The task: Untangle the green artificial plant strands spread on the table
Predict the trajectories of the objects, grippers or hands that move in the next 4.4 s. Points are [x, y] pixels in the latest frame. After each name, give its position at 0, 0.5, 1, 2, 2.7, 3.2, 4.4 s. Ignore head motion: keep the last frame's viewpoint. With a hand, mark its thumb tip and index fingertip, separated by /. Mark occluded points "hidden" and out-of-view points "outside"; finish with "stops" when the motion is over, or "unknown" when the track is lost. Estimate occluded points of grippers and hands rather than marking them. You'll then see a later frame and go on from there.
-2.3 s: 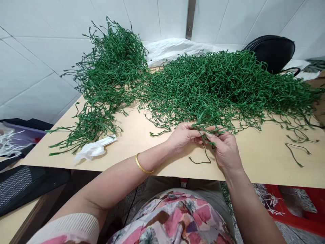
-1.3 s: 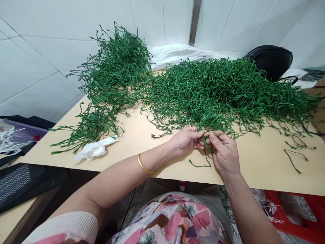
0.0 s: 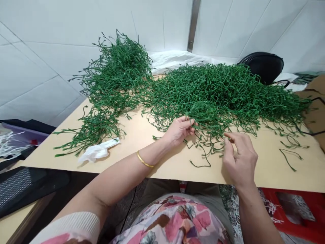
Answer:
small bunch of green artificial plant strands: [201, 117] [203, 123] [197, 130] [202, 132] [202, 127] [201, 124] [208, 134]
left hand: [197, 121]/[191, 122] [199, 126]/[193, 126] [199, 128]/[192, 128] [205, 135]/[199, 135] [206, 133]/[202, 141] [200, 126]/[196, 129] [207, 138]/[204, 132]
right hand: [228, 143]/[223, 135] [211, 153]/[206, 144] [207, 148]/[201, 148] [202, 133]/[201, 135] [205, 129]/[207, 138] [210, 130]/[211, 139] [208, 134]/[212, 141]

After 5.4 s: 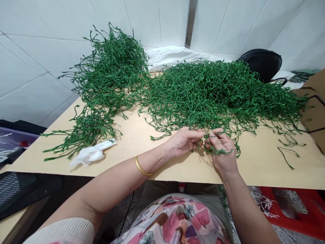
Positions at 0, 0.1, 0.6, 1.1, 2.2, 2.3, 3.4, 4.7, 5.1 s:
small bunch of green artificial plant strands: [207, 136] [207, 136] [204, 134] [204, 134] [198, 124] [199, 125] [204, 131] [205, 134] [200, 127]
left hand: [206, 135]/[202, 134] [205, 141]/[205, 133] [206, 134]/[200, 132] [207, 135]/[205, 136] [199, 130]/[198, 126] [200, 131]/[199, 128] [206, 132]/[203, 134] [209, 143]/[205, 144] [209, 142]/[204, 138]
right hand: [210, 134]/[211, 135] [211, 134]/[211, 138] [208, 137]/[206, 136] [206, 134]/[207, 135] [223, 126]/[222, 130] [224, 126]/[223, 131] [214, 134]/[214, 135] [207, 136]/[207, 136] [222, 133]/[223, 133]

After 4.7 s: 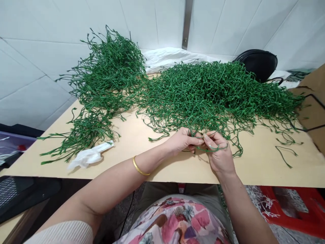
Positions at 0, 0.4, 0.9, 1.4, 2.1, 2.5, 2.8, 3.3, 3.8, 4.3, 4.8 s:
small bunch of green artificial plant strands: [202, 134] [197, 128] [193, 118] [176, 99] [187, 118] [188, 126] [191, 125] [193, 125] [189, 125] [191, 125] [188, 124]
left hand: [207, 143]/[203, 144] [206, 142]/[201, 138] [192, 116]/[197, 125] [170, 95]/[185, 106] [177, 107]/[201, 120] [186, 111]/[196, 134] [186, 111]/[192, 122] [193, 125]/[191, 124] [190, 123]/[188, 123] [192, 126]/[188, 126] [189, 121]/[183, 123]
right hand: [204, 136]/[205, 137] [219, 133]/[220, 133] [218, 153]/[221, 137] [212, 121]/[216, 111] [195, 115]/[200, 126] [187, 124]/[192, 129] [191, 122]/[195, 125] [191, 122]/[196, 125] [190, 126]/[191, 125] [194, 117]/[198, 119] [193, 119]/[197, 120]

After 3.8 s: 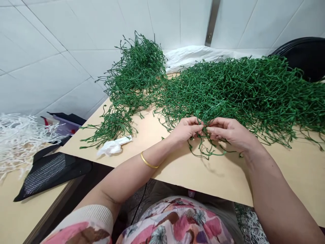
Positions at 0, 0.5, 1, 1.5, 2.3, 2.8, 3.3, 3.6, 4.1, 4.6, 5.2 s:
left hand: [205, 127]/[203, 127] [208, 131]/[203, 130] [205, 125]/[198, 126] [208, 128]/[205, 127] [209, 131]/[203, 136] [208, 126]/[201, 129] [204, 122]/[198, 125] [203, 120]/[199, 121] [202, 118]/[201, 122] [203, 121]/[198, 121] [204, 118]/[198, 123]
right hand: [205, 130]/[207, 129] [211, 121]/[216, 124] [209, 124]/[215, 125] [207, 123]/[205, 128] [206, 130]/[206, 128] [207, 125]/[209, 124] [205, 121]/[209, 122] [204, 121]/[209, 123] [204, 122]/[208, 123] [202, 120]/[202, 124] [202, 123]/[205, 121]

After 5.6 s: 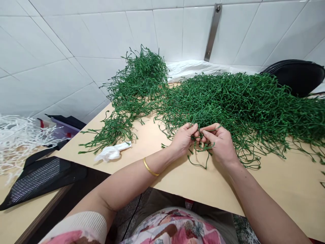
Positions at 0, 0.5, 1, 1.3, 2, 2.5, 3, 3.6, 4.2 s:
left hand: [201, 124]/[196, 130] [203, 128]/[198, 131] [204, 127]/[201, 132] [208, 134]/[202, 135] [200, 126]/[195, 127] [202, 126]/[196, 127] [202, 126]/[200, 129] [205, 130]/[199, 132] [204, 131]/[199, 132]
right hand: [202, 131]/[205, 130] [204, 128]/[205, 129] [204, 130]/[204, 129] [203, 133]/[202, 134] [205, 127]/[206, 129] [202, 126]/[206, 129] [226, 115]/[228, 123] [206, 126]/[207, 131] [206, 126]/[207, 130]

